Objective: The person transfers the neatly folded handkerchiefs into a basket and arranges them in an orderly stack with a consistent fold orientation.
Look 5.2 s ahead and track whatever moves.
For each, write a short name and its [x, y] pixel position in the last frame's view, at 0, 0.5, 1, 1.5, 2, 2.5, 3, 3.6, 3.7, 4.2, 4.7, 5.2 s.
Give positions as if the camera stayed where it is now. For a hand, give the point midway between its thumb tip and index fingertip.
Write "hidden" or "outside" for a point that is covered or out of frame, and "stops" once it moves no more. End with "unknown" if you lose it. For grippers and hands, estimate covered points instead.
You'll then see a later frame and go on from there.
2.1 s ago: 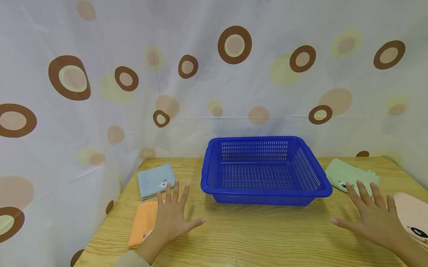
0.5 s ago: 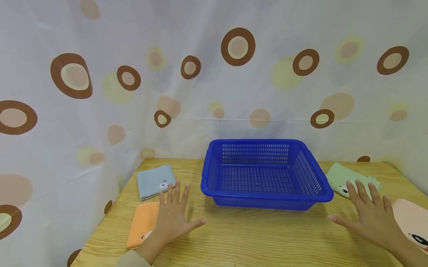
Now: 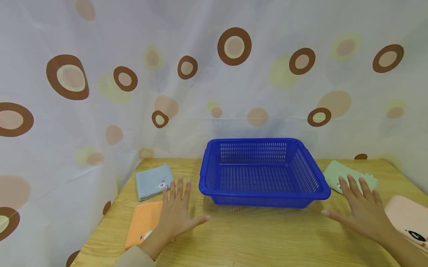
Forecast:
right hand: [333, 190] [327, 186] [323, 182] [319, 178] [313, 173] [309, 171] [306, 172] [302, 174] [300, 174] stops

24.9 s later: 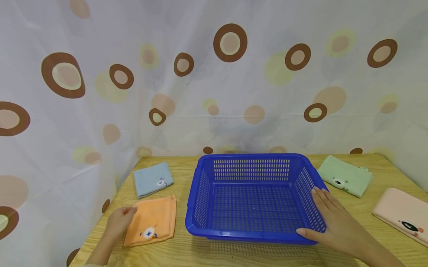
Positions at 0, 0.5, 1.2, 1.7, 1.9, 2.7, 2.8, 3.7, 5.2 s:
folded orange handkerchief: [150, 220] [150, 220] [150, 220] [150, 220] [151, 221] [153, 219] [153, 219] [155, 210] [159, 186]
left hand: [144, 204] [139, 206] [143, 209] [143, 207] [144, 208] [149, 213] [149, 213] [150, 198] [156, 172]

